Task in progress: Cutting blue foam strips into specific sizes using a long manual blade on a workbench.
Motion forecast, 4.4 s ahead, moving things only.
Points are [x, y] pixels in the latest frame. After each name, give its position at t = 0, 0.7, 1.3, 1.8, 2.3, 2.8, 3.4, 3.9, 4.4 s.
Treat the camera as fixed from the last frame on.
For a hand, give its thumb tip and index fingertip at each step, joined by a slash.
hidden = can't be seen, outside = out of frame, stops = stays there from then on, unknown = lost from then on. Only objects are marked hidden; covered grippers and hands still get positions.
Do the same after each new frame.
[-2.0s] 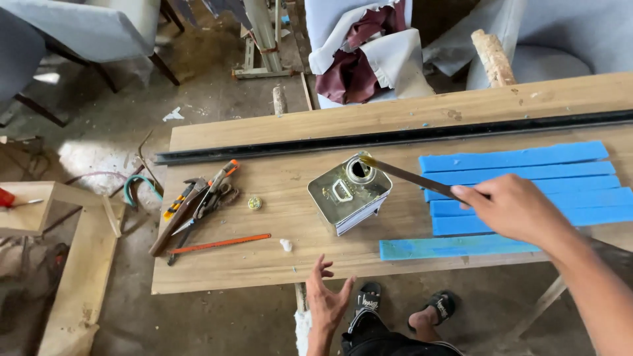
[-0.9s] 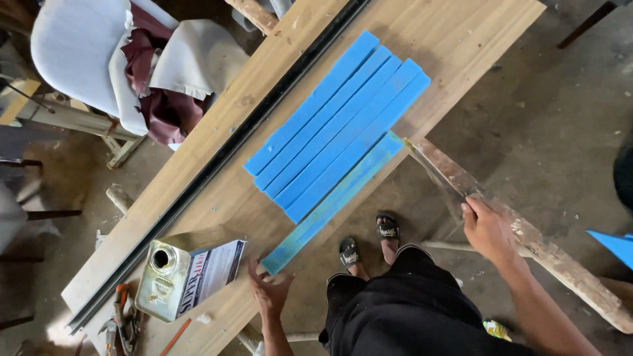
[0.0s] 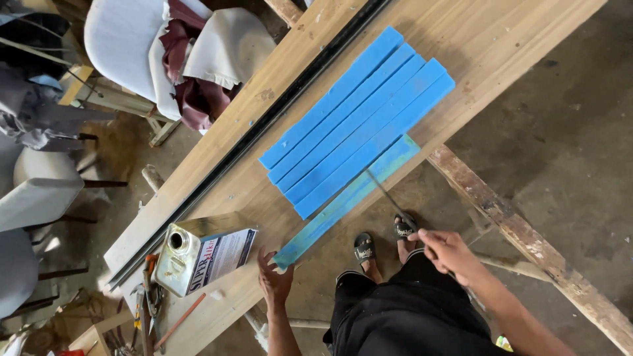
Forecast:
long metal blade: [419, 231] [469, 215] [447, 220] [405, 236] [428, 227] [443, 216] [472, 199] [469, 208] [389, 249]
left hand: [292, 264]/[262, 247] [291, 264]/[258, 250] [290, 262]/[255, 249] [291, 263]/[255, 251] [289, 265]/[256, 253] stops
right hand: [421, 234]/[409, 241] [464, 199]/[444, 208] [442, 203]/[424, 215] [406, 235]/[402, 246] [423, 229]/[423, 229] [439, 214]/[436, 216] [469, 199]/[461, 206] [467, 212]/[458, 211] [387, 251]/[389, 251]

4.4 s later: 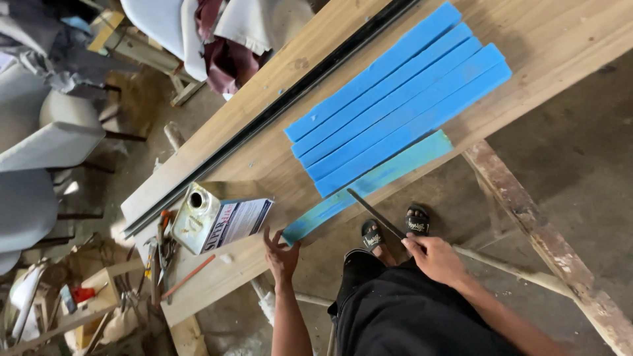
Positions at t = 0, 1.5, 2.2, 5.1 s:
long metal blade: [408, 240] [354, 271] [345, 275] [302, 148]
blue foam strip: [364, 186] [363, 187] [350, 195] [322, 24]
left hand: [297, 242]/[267, 228] [303, 248]/[271, 224] [304, 250]/[274, 225] [299, 247]/[272, 247]
right hand: [406, 242]/[406, 242] [351, 265]/[354, 276] [344, 271]/[347, 290] [302, 159]/[302, 138]

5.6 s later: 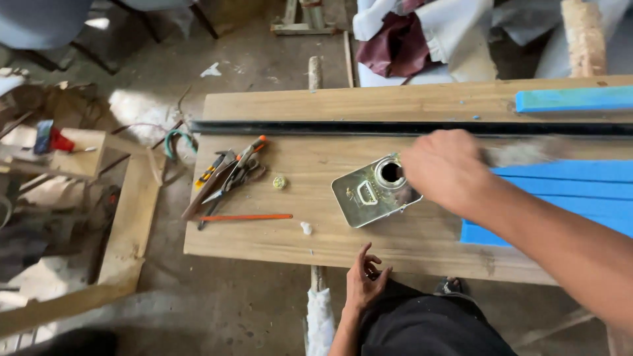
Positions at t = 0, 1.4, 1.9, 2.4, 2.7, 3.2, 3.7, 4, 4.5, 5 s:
long metal blade: [480, 158] [493, 307] outside [537, 353] [507, 355] [521, 346] [486, 355] [494, 341] [504, 330] [521, 333]
blue foam strip: [490, 235] [490, 235] outside outside outside outside outside outside outside outside
left hand: [389, 269]/[370, 244] [468, 258]/[463, 223] [486, 271]/[490, 252] [470, 273]/[468, 248] [463, 270]/[469, 248] [468, 269]/[473, 235] [466, 270]/[463, 224] [467, 273]/[459, 222] [472, 273]/[459, 220] [476, 271]/[461, 220]
right hand: [424, 167]/[424, 179] [492, 301]/[487, 326] outside outside/[540, 352] outside/[497, 345] [520, 352]/[522, 344] outside [493, 344]/[479, 352] [502, 320]/[484, 339] [525, 334]/[503, 346]

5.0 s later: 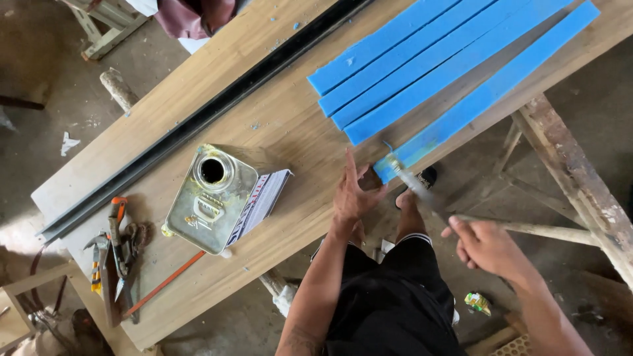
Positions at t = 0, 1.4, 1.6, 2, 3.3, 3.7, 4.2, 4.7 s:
long metal blade: [450, 221] [486, 168] [489, 172] [489, 176] [508, 181] [529, 171] [495, 188] [453, 219]
blue foam strip: [491, 91] [474, 102] [470, 103] [482, 97] [507, 99] [508, 102] [508, 98] [507, 92]
left hand: [387, 186]/[346, 148] [384, 185]/[349, 152] [385, 187]/[348, 150] [387, 186]/[350, 150] [374, 195]/[343, 161] [371, 195]/[344, 159] stops
right hand: [452, 221]/[443, 241] [461, 166]/[500, 177] [468, 173]/[507, 183] [469, 175]/[507, 185] [499, 203]/[497, 168] [529, 175]/[523, 160] [491, 194]/[496, 177] [455, 221]/[445, 233]

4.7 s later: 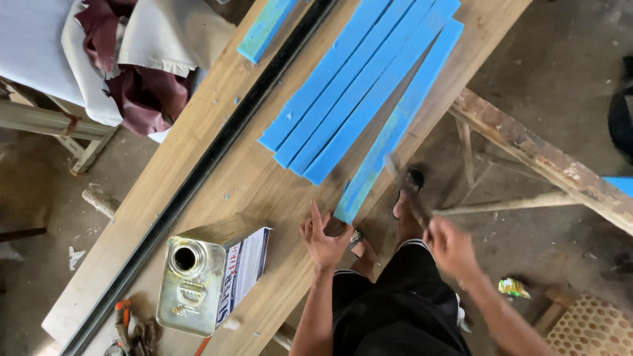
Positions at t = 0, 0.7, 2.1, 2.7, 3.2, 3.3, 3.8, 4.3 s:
long metal blade: [430, 225] [417, 255] [263, 235] [282, 269] [447, 203] [483, 189] [502, 153] [431, 229]
blue foam strip: [401, 121] [398, 119] [346, 202] [348, 195] [379, 159] [383, 156] [385, 150] [387, 149]
left hand: [347, 223]/[312, 204] [356, 221]/[310, 205] [314, 270]/[266, 256] [330, 266]/[265, 247] [346, 244]/[295, 216] [342, 241]/[297, 211] [333, 237]/[296, 207] [338, 241]/[298, 213]
right hand: [432, 227]/[428, 240] [418, 253]/[413, 260] [244, 253]/[275, 240] [257, 289]/[268, 268] [442, 215]/[435, 212] [471, 194]/[475, 184] [499, 154]/[491, 144] [425, 234]/[416, 226]

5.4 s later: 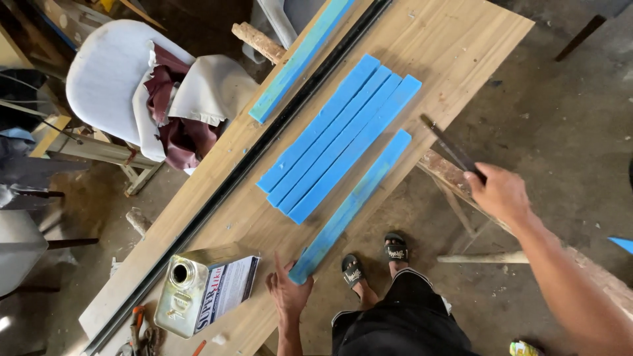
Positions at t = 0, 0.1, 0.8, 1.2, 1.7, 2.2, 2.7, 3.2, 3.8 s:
long metal blade: [482, 180] [473, 182] [418, 245] [454, 184] [467, 174] [465, 181] [464, 178] [457, 183] [460, 176]
right hand: [468, 175]/[475, 167] [466, 179]/[468, 171] [410, 253]/[404, 239] [452, 189]/[437, 179] [458, 180]/[449, 161] [455, 187]/[447, 170] [457, 183]/[448, 165] [453, 193]/[446, 176] [457, 181]/[450, 170]

